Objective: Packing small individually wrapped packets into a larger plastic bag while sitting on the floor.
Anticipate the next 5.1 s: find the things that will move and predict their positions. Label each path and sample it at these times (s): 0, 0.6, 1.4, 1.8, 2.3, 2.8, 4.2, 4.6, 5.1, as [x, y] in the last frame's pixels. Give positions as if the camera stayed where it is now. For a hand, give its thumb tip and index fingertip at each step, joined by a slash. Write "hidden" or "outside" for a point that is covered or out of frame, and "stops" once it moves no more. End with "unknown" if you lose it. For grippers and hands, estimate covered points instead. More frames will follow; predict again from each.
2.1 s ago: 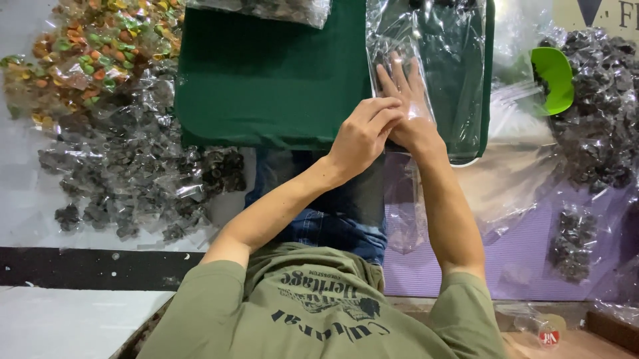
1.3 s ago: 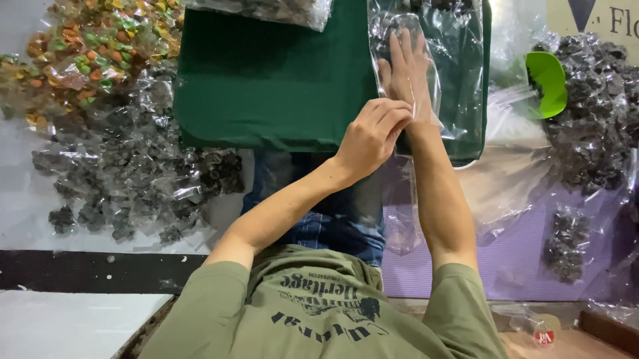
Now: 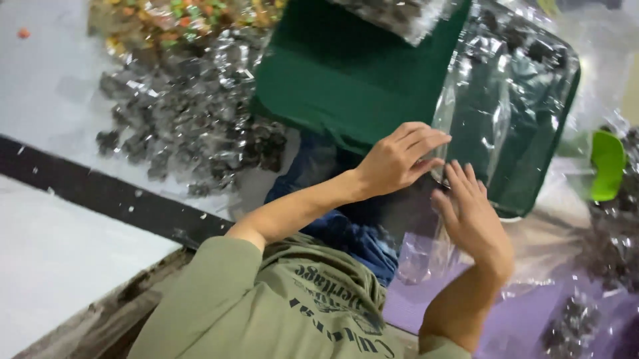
small clear packet of dark pieces: hidden hidden hidden hidden [225, 113] [335, 187] [430, 227] [457, 211] [475, 160]
left hand: [438, 154]/[447, 137] [198, 116]/[192, 106] [206, 117]/[201, 111] [235, 114]/[228, 102] [228, 112]/[228, 109] [329, 176]/[330, 174] [428, 231]/[431, 228] [440, 163]/[467, 147] [481, 144]/[475, 140]
right hand: [436, 198]/[443, 167] [412, 244]/[405, 215] [411, 233]/[410, 213] [413, 233]/[414, 215] [414, 233]/[415, 217] [346, 211]/[352, 183] [423, 236]/[423, 228] [470, 226]/[469, 217] [469, 182]/[474, 164]

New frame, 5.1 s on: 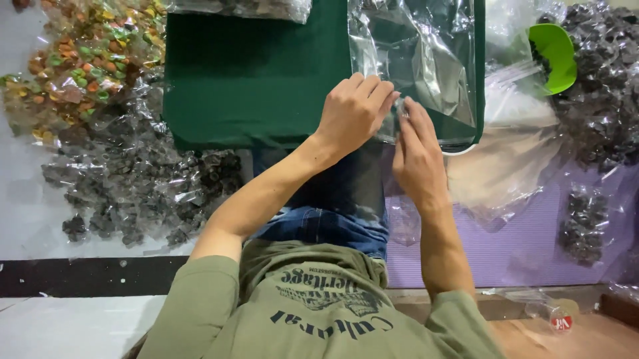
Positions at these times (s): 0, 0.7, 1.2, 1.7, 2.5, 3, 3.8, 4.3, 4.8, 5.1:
large clear plastic bag: [412, 55] [410, 49] [409, 47] [407, 47] [407, 45] [397, 58] stops
small clear packet of dark pieces: [397, 108] [400, 10] hidden hidden hidden hidden hidden hidden hidden hidden
small clear packet of dark pieces: hidden hidden hidden hidden hidden hidden hidden [154, 155] [113, 150] [261, 174]
left hand: [393, 90]/[386, 90] [394, 84]/[388, 85] [393, 85]/[390, 83] [394, 87]/[390, 87] [386, 82]/[384, 79] [301, 143]/[298, 129] [130, 162]/[136, 157] [152, 152]/[151, 151] [100, 155]/[106, 151] [244, 181]/[246, 182]
right hand: [401, 130]/[398, 112] [370, 47]/[385, 19] [374, 50]/[393, 32] [380, 35]/[407, 2] [373, 52]/[394, 22] [387, 202]/[377, 171] [391, 194]/[382, 192] [397, 195]/[389, 193] [374, 209]/[366, 190] [310, 228]/[310, 210]

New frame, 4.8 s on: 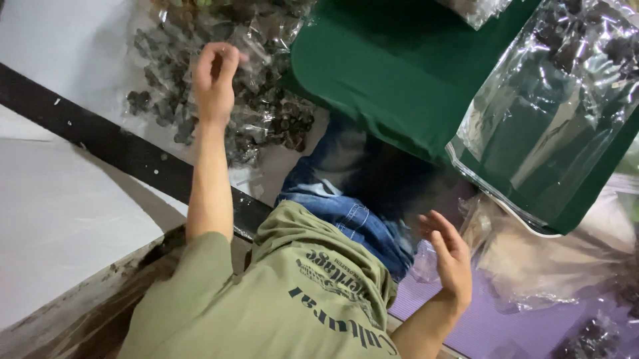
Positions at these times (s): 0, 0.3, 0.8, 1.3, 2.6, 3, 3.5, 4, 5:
large clear plastic bag: [551, 110] [551, 110] [551, 110] [551, 110] [551, 110] [551, 110] [569, 113] [581, 114] [562, 112]
small clear packet of dark pieces: [248, 55] [370, 151] [400, 202] [409, 220] [433, 231] [454, 237] [455, 206] [511, 163] [581, 107]
left hand: [236, 54]/[240, 53] [351, 149]/[351, 151] [405, 211]/[405, 203] [405, 230]/[410, 217] [435, 236]/[433, 217] [462, 159]/[497, 151] [510, 150]/[508, 143] [528, 139]/[536, 135] [535, 139]/[548, 136]
right hand: [433, 235]/[432, 214] [380, 223]/[392, 208] [396, 217]/[415, 204] [417, 223]/[414, 215] [428, 237]/[447, 224] [462, 245]/[473, 241] [463, 218]/[471, 210] [516, 169]/[525, 158] [565, 107]/[602, 104]

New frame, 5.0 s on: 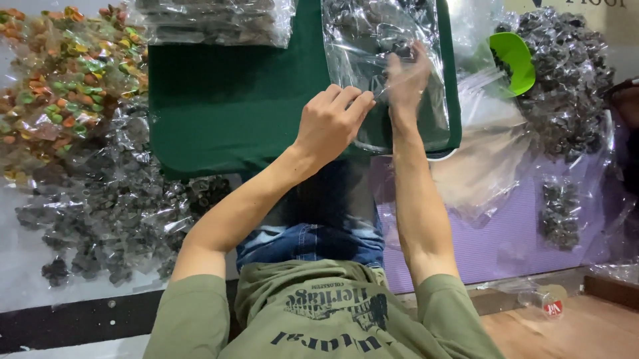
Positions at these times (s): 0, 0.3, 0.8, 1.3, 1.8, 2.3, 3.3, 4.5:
small clear packet of dark pieces: [401, 50] [396, 46] [402, 31] [395, 33] hidden hidden hidden hidden
left hand: [365, 100]/[369, 94] [368, 100]/[371, 94] [368, 103]/[372, 95] [365, 103]/[369, 95] [362, 102]/[368, 94] [364, 96]/[370, 89] [319, 153]/[320, 133] [113, 162]/[104, 154]
right hand: [392, 56]/[413, 39] [402, 41]/[405, 32] [393, 41]/[405, 29] [377, 27]/[408, 24] [388, 27]/[412, 17] [369, 46]/[406, 24] [418, 229]/[398, 198] [340, 188]/[340, 204]

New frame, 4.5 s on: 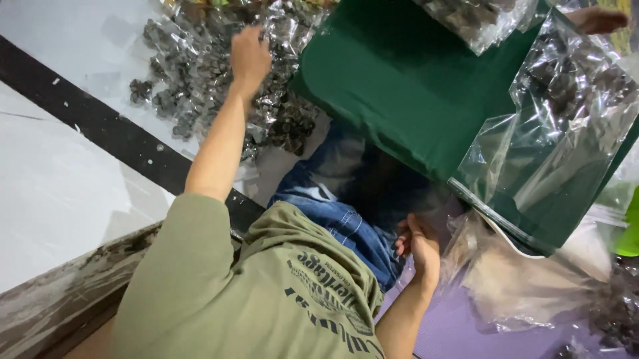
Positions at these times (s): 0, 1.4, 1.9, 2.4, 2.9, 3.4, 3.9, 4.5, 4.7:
left hand: [263, 43]/[262, 31] [299, 132]/[297, 114] [272, 128]/[277, 104] [276, 131]/[281, 102] [267, 139]/[276, 103] [275, 137]/[281, 100] [268, 132]/[275, 101] [280, 133]/[275, 104] [283, 133]/[277, 105]
right hand: [414, 213]/[402, 225] [419, 218]/[407, 226] [414, 215]/[404, 220] [311, 145]/[311, 134] [297, 122]/[306, 106] [292, 118]/[292, 106] [296, 126]/[284, 99] [294, 121]/[288, 111] [292, 124]/[285, 111]

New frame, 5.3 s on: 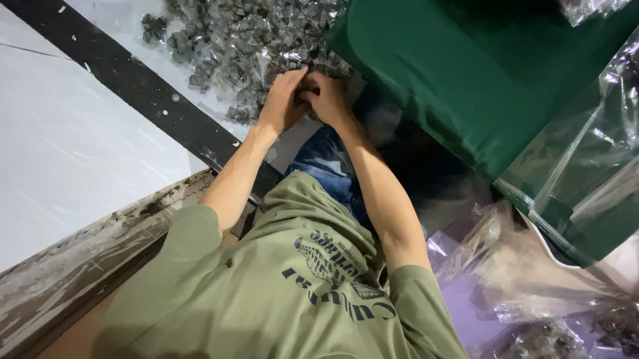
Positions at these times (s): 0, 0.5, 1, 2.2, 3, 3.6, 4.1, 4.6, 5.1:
small clear packet of dark pieces: hidden hidden hidden [286, 70] [304, 72] [314, 75] [358, 119] [438, 146] [466, 164]
left hand: [307, 105]/[308, 70] [305, 106]/[307, 67] [306, 92]/[309, 68] [277, 64]/[266, 37] [297, 69]/[285, 39] [305, 69]/[294, 39] [336, 92]/[331, 47] [430, 154]/[450, 135] [464, 147]/[481, 146]
right hand: [306, 95]/[303, 86] [306, 97]/[302, 95] [316, 99]/[307, 91] [329, 86]/[325, 69] [314, 77]/[316, 65] [314, 83]/[316, 79] [365, 132]/[373, 117] [467, 148]/[462, 147] [471, 169]/[474, 154]

